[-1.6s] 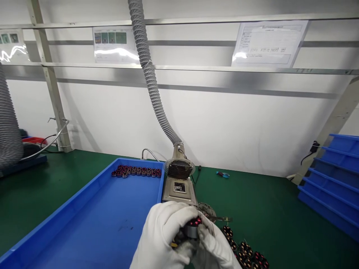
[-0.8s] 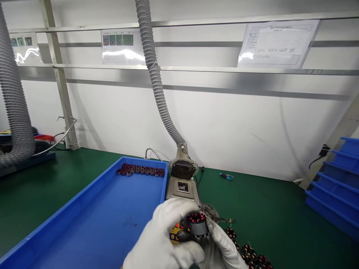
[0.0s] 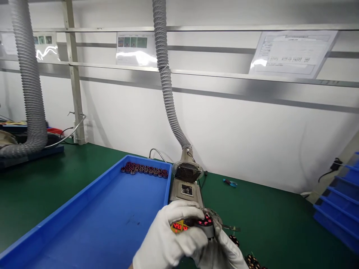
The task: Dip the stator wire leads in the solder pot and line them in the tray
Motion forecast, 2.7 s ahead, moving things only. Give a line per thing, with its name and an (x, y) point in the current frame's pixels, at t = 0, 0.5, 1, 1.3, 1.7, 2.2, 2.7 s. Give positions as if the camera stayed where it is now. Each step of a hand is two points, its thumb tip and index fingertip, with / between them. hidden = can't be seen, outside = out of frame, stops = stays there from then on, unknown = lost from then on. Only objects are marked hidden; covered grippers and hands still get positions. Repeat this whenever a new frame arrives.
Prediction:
stator with red windings: (205, 226) (208, 231) (207, 233) (203, 239) (209, 240) (210, 243) (210, 247)
left hand: (193, 231)/(203, 216) (203, 250)/(209, 220) (184, 227)/(193, 216) (181, 219)/(182, 216) (189, 243)/(204, 238) (187, 245)/(205, 237) (190, 243)/(204, 239)
right hand: (211, 220)/(203, 213) (210, 227)/(202, 222) (215, 233)/(202, 222) (216, 238)/(201, 221) (219, 240)/(206, 220) (221, 239)/(202, 218) (221, 242)/(205, 223)

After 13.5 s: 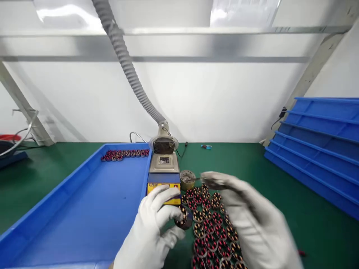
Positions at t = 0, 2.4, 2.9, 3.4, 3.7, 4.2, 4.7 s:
stator with copper windings: (183, 217) hidden (162, 187) (160, 187) (158, 190) (155, 189) (159, 190)
right hand: (223, 197)/(211, 181) (209, 171)/(205, 175) (168, 179)/(161, 178) (171, 183)/(168, 178) (165, 187)/(161, 176) (164, 184)/(154, 180) (165, 194)/(159, 179)

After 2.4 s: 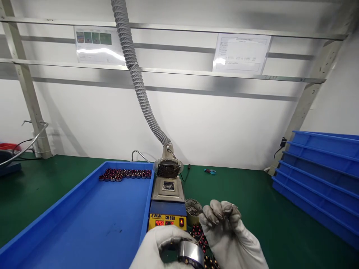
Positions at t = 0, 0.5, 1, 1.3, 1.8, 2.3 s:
stator with copper windings: hidden (178, 227) (174, 226) (172, 230) stops
right hand: (232, 212)/(225, 216) (186, 218)/(176, 215) (185, 221)/(180, 214) (180, 228)/(174, 211) (182, 225)/(168, 217) (181, 237)/(171, 215)

